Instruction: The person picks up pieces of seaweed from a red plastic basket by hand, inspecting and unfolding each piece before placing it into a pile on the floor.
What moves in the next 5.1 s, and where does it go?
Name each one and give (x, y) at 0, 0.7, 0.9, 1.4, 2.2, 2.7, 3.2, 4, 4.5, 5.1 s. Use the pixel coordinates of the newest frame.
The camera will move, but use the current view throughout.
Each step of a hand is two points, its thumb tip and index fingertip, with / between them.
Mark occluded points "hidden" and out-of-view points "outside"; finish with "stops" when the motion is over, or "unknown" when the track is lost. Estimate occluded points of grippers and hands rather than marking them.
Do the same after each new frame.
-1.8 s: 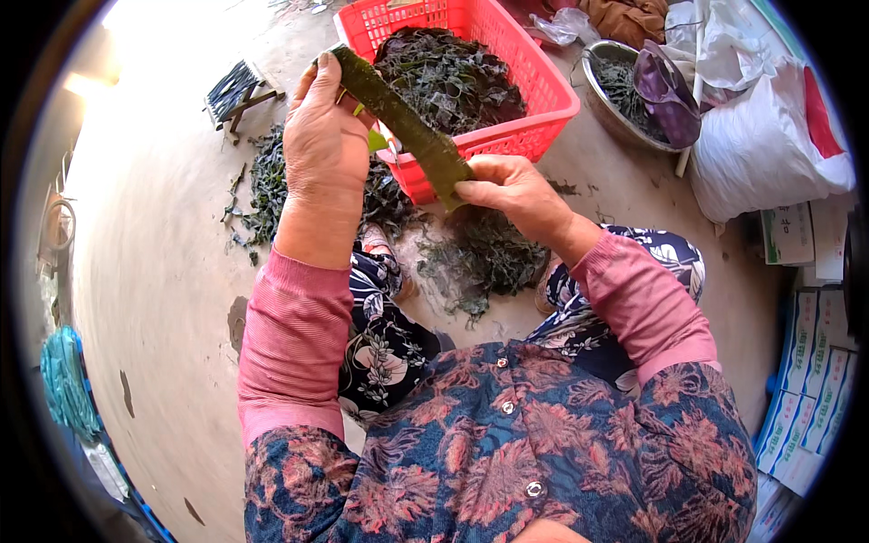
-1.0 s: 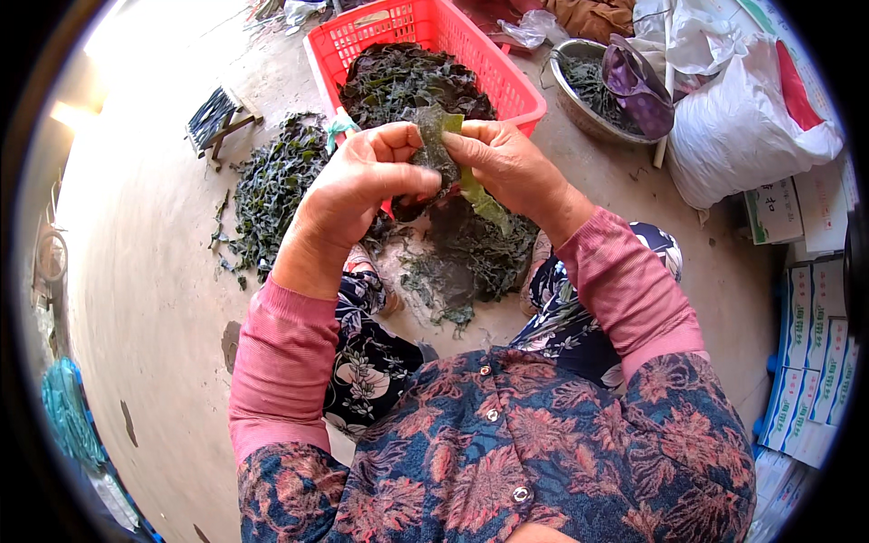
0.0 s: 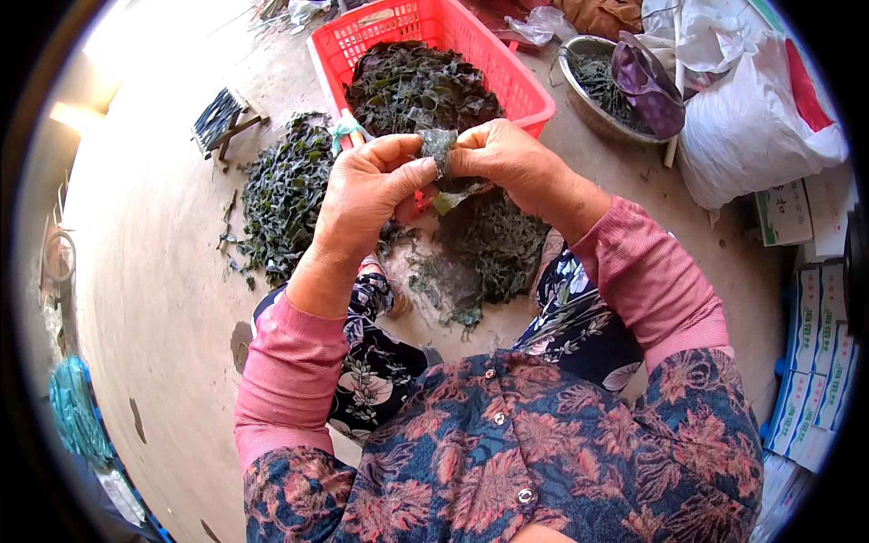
green seaweed strip: (443, 166) (375, 171) (375, 179) (421, 173) (396, 137) (391, 148) (442, 161) (436, 175) (346, 158) hidden
left hand: (432, 165)/(430, 145) (303, 185)/(305, 192) (316, 195)/(315, 201) (289, 203)/(275, 193) (332, 121)/(370, 106) (312, 109)/(327, 104) (426, 159)/(441, 155) (424, 175)/(427, 173) (279, 154)/(285, 151) (213, 185)/(205, 149)
right hand: (437, 161)/(443, 176) (410, 163)/(429, 159) (412, 169)/(407, 164) (425, 178)/(432, 180) (473, 121)/(460, 103) (481, 141)/(469, 133) (437, 132)/(418, 109) (427, 184)/(432, 176) (455, 121)/(462, 128) (445, 105)/(450, 102)

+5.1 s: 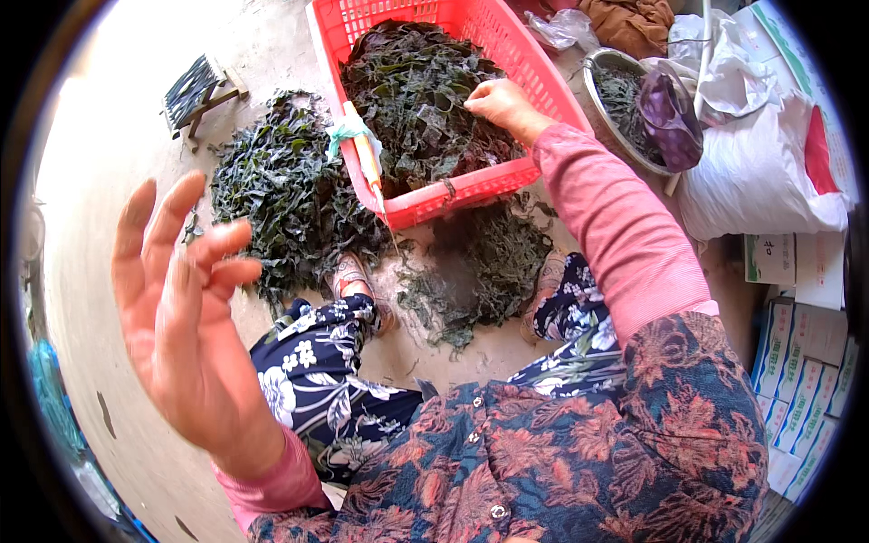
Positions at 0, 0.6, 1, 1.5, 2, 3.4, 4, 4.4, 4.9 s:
long green seaweed strip: (459, 111) (439, 126) (505, 55) (504, 2) outside (486, 207) (503, 238) (481, 200) (488, 225)
left hand: (172, 264)/(155, 185) (228, 252)/(231, 177) (363, 180)/(366, 142) (518, 153)/(492, 84) outside (391, 135)/(404, 145) (498, 272)/(513, 219) (452, 201)/(435, 206) (467, 224)/(478, 210)
right hand: (465, 108)/(469, 104) (439, 90)/(443, 94) outside unknown

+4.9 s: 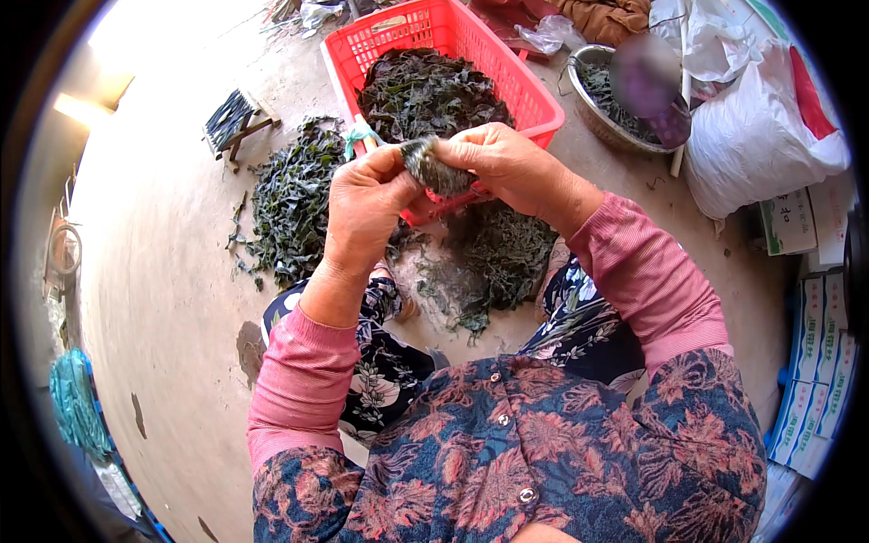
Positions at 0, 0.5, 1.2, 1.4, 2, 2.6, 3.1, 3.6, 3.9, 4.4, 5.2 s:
long green seaweed strip: (434, 164) (403, 163) (367, 204) (370, 216) (366, 201) (383, 195) (379, 129) (359, 139) (365, 144) (367, 171) (397, 186)
left hand: (420, 166)/(429, 158) (323, 171)/(330, 176) (316, 218)/(313, 218) (319, 224)/(319, 223) (305, 214)/(303, 213) (371, 164)/(414, 185) (345, 88)/(380, 78) (321, 103)/(356, 92) (324, 108)/(362, 94) (343, 151)/(347, 150) (379, 154)/(383, 149)
right hand: (434, 146)/(433, 176) (455, 171)/(466, 168) (413, 199)/(411, 194) (424, 220)/(423, 214) (430, 204)/(425, 202) (400, 197)/(394, 192) (418, 181)/(405, 137) (412, 190)/(411, 144) (410, 183)/(410, 194) (422, 181)/(427, 173) (430, 164)/(417, 155)

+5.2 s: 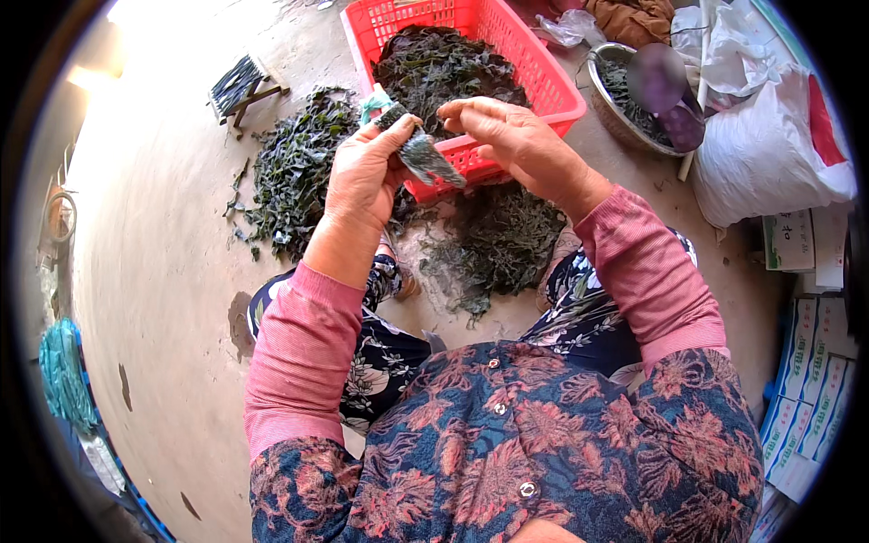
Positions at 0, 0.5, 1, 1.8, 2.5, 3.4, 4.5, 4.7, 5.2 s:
long green seaweed strip: (421, 153) (428, 135) (472, 137) (450, 140) (443, 140) (396, 158) (431, 220) (403, 101) (434, 119)
left hand: (405, 118)/(410, 114) (352, 62)/(380, 65) (459, 131)/(464, 136) (432, 134)/(435, 143) (424, 142)/(439, 138) (328, 171)/(330, 182) (426, 123)/(456, 150) (384, 67)/(414, 67) (378, 72)/(407, 76)
right hand: (460, 133)/(444, 123) (475, 180)/(473, 183) (475, 109)/(464, 101) (465, 129)/(443, 137) (449, 135)/(448, 159) (460, 148)/(469, 151) (458, 212)/(441, 199) (494, 136)/(493, 105) (453, 166)/(447, 181)

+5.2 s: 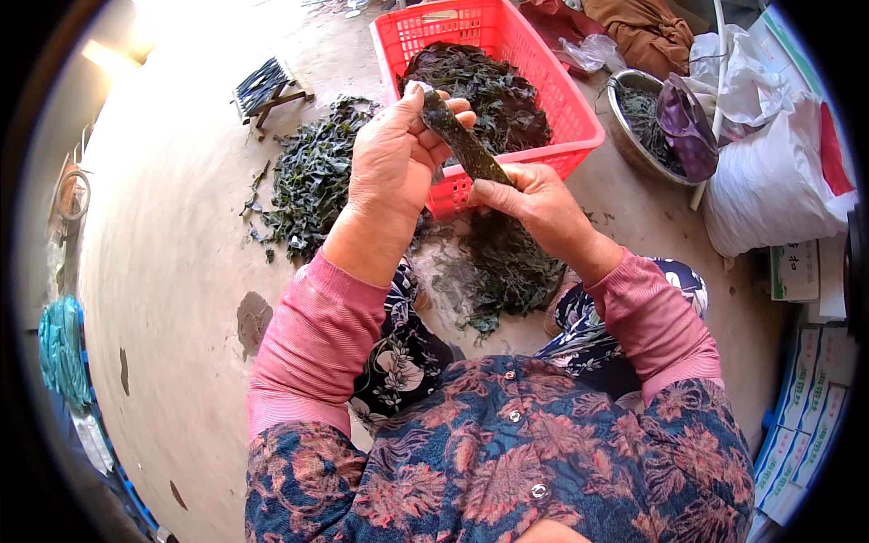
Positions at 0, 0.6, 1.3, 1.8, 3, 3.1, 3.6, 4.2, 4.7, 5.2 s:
long green seaweed strip: (463, 141) (455, 138) (493, 182) (473, 171) (478, 174) (479, 177) (474, 184) (448, 177) (398, 176) (488, 177)
left hand: (412, 91)/(439, 97) (369, 93)/(383, 97) (478, 180)/(488, 171) (452, 168)/(442, 173) (462, 201)/(472, 155) (466, 201)/(476, 154) (465, 188)/(471, 181) (393, 191)/(392, 190) (349, 187)/(346, 187) (318, 200)/(300, 189)
right hand: (479, 187)/(471, 201) (519, 159)/(502, 163) (491, 163)/(478, 169) (490, 165)/(473, 175) (486, 197)/(475, 190) (485, 196)/(477, 195) (487, 197)/(482, 206) (500, 171)/(527, 167) (447, 177)/(442, 168) (474, 173)/(476, 174)

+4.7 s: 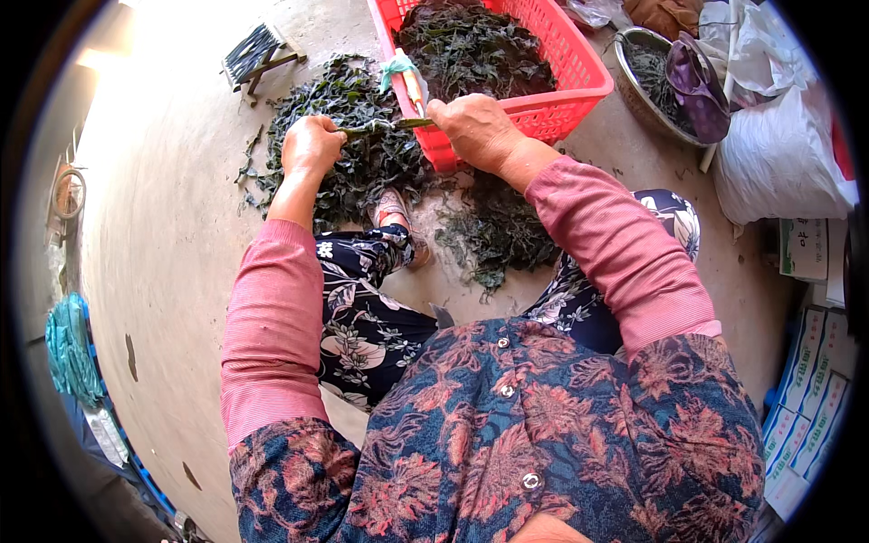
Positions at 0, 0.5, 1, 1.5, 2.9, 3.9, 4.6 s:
long green seaweed strip: (394, 125) (490, 119) (537, 110) (540, 83) (496, 122) hidden (511, 135)
left hand: (343, 139)/(339, 140) (310, 156)/(293, 146) (526, 124)/(514, 91) (523, 135)/(531, 132) (492, 143)/(500, 136) (489, 125)/(494, 137) (466, 115)/(498, 119)
right hand: (446, 123)/(441, 114) (475, 115)/(477, 116) (534, 40)/(532, 46) (571, 35)/(573, 38) (502, 112)/(503, 109) (508, 165)/(528, 171) (525, 158)/(532, 144)

